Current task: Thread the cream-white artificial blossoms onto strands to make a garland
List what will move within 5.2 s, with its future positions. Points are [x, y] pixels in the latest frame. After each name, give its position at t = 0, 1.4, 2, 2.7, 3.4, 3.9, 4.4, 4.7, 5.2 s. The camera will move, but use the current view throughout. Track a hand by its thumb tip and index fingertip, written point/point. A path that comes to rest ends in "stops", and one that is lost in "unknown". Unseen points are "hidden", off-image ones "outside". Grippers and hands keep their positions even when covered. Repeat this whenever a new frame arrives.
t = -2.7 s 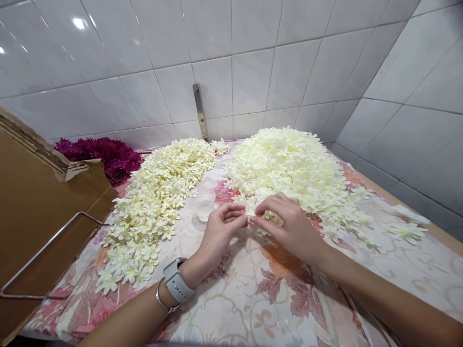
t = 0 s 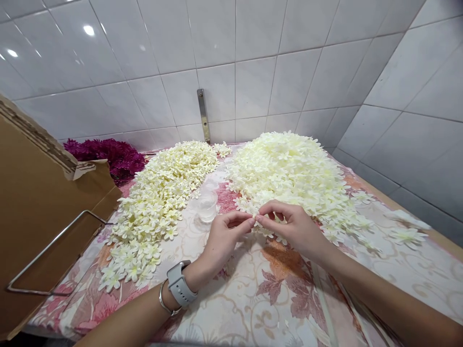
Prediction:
cream-white artificial blossom: [255, 219] [256, 217] [254, 216] [235, 191] hidden hidden hidden hidden hidden
cream-white artificial blossom: hidden hidden hidden hidden hidden hidden [182, 172] [213, 197] [237, 231]
left hand: [259, 220]/[259, 221] [254, 220]/[257, 222] [252, 218]/[255, 220] [251, 228]/[261, 219] [263, 250]/[272, 247] [253, 230]/[262, 223] [246, 223]/[250, 216] [218, 200]/[225, 199] [235, 221]/[233, 218]
right hand: [258, 215]/[258, 222] [255, 217]/[259, 220] [257, 216]/[258, 222] [241, 193]/[232, 197] [165, 206]/[169, 200] [185, 176]/[188, 171] [176, 174]/[179, 172] [211, 196]/[214, 195] [188, 211]/[190, 211]

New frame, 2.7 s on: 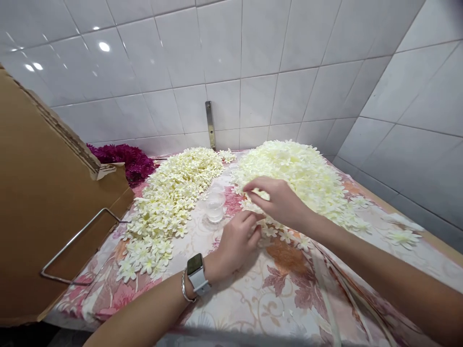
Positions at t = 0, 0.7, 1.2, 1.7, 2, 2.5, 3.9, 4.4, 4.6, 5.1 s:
cream-white artificial blossom: hidden hidden hidden [193, 175] [224, 196] [244, 228] [258, 209] [260, 217] [262, 215] [258, 213]
left hand: [257, 225]/[266, 218] [269, 245]/[277, 243] [259, 228]/[267, 221] [253, 220]/[257, 214] [229, 197]/[235, 197] [242, 219]/[241, 216] [242, 202]/[249, 198] [253, 210]/[261, 215] [262, 213]/[269, 219] [258, 208]/[265, 220]
right hand: [248, 193]/[240, 197] [175, 206]/[178, 201] [196, 178]/[199, 174] [188, 176]/[190, 174] [223, 195]/[224, 194] [199, 210]/[200, 210] [265, 209]/[275, 225] [263, 210]/[263, 223] [261, 214]/[263, 225] [262, 219]/[252, 216]

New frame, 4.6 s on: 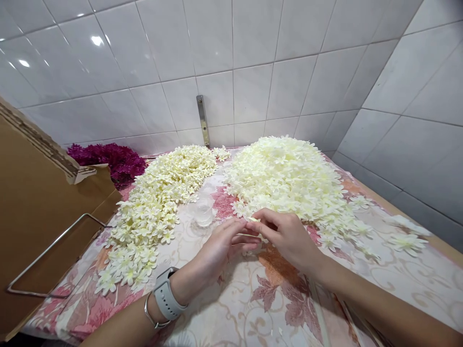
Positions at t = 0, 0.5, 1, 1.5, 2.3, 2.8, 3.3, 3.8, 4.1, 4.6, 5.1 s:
cream-white artificial blossom: [250, 222] [247, 220] [254, 221] [247, 223] [256, 213] [258, 213] [239, 243] [265, 202] [253, 215] [250, 224] [255, 221]
left hand: [250, 221]/[258, 227] [246, 215]/[253, 228] [250, 217]/[253, 232] [247, 219]/[241, 234] [237, 209]/[243, 222] [240, 210]/[247, 223] [221, 203]/[233, 213] [227, 202]/[237, 212] [252, 218]/[256, 228] [256, 226]/[256, 228] [254, 223]/[255, 227]
right hand: [250, 220]/[253, 231] [251, 226]/[240, 222] [252, 222]/[264, 237] [250, 228]/[241, 228] [257, 212]/[272, 231] [262, 212]/[251, 213] [240, 239]/[232, 258] [263, 200]/[259, 208] [256, 214]/[252, 224] [255, 221]/[252, 228] [255, 216]/[254, 224]

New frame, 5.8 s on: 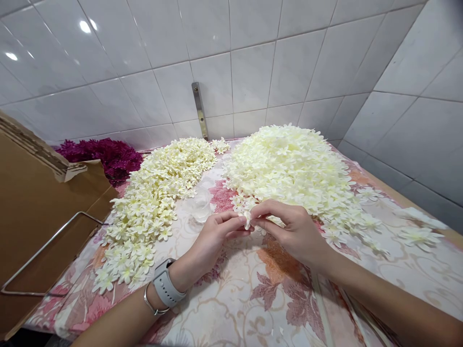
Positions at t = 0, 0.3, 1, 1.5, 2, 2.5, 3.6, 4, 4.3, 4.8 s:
cream-white artificial blossom: [247, 220] [242, 217] [250, 219] [247, 223] [249, 222] [250, 220] [246, 210] [239, 209] [236, 202] [240, 205]
left hand: [250, 218]/[250, 226] [245, 214]/[243, 221] [253, 221]/[256, 222] [251, 219]/[255, 229] [253, 220]/[255, 227] [251, 219]/[252, 228] [239, 217]/[243, 221] [237, 214]/[239, 221] [236, 208]/[236, 214] [242, 210]/[242, 214]
right hand: [255, 218]/[253, 222] [257, 210]/[255, 209] [254, 216]/[256, 222] [254, 220]/[253, 227] [254, 218]/[252, 222] [248, 225]/[249, 218] [257, 210]/[260, 226] [260, 204]/[270, 218] [256, 208]/[274, 216] [260, 202]/[254, 198]

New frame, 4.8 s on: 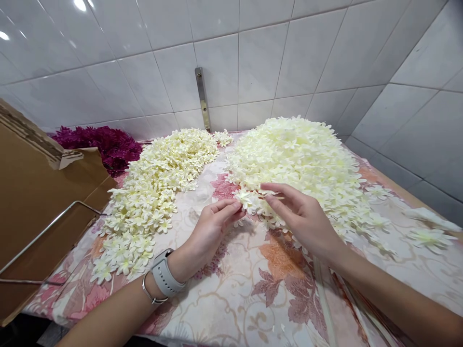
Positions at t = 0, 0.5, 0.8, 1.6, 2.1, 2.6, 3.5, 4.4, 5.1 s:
cream-white artificial blossom: [244, 200] [245, 198] [242, 196] [252, 209] [254, 213] [254, 211] [254, 213] [251, 221] [253, 211]
left hand: [246, 205]/[246, 209] [245, 202]/[245, 205] [242, 201]/[241, 205] [251, 212]/[253, 219] [254, 212]/[258, 217] [255, 213]/[259, 218] [257, 216]/[259, 220] [251, 220]/[249, 228] [253, 211]/[259, 214]
right hand: [265, 197]/[258, 193] [261, 206]/[259, 209] [259, 207]/[278, 217] [258, 214]/[257, 213] [257, 209]/[257, 215] [260, 210]/[255, 212] [256, 215]/[258, 222] [277, 189]/[277, 194] [260, 211]/[255, 213]

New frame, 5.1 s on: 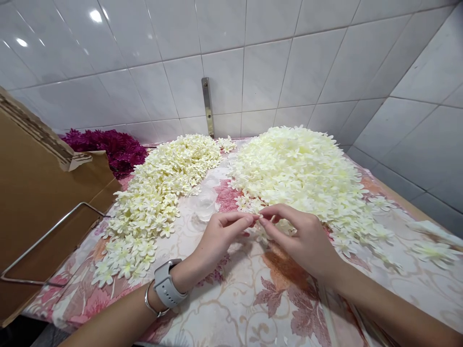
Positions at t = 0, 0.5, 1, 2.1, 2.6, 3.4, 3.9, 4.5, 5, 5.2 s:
left hand: [257, 218]/[263, 221] [261, 223]/[259, 226] [258, 224]/[257, 235] [256, 218]/[266, 224] [255, 230]/[265, 222] [257, 223]/[254, 236] [253, 224]/[251, 236] [258, 225]/[265, 224] [261, 226]/[261, 232] [259, 226]/[257, 232]
right hand: [264, 219]/[259, 220] [260, 221]/[262, 226] [266, 210]/[268, 216] [262, 219]/[261, 224] [261, 220]/[261, 225] [265, 213]/[266, 221] [278, 206]/[273, 209] [262, 220]/[261, 225] [259, 225]/[270, 238] [256, 228]/[259, 237]

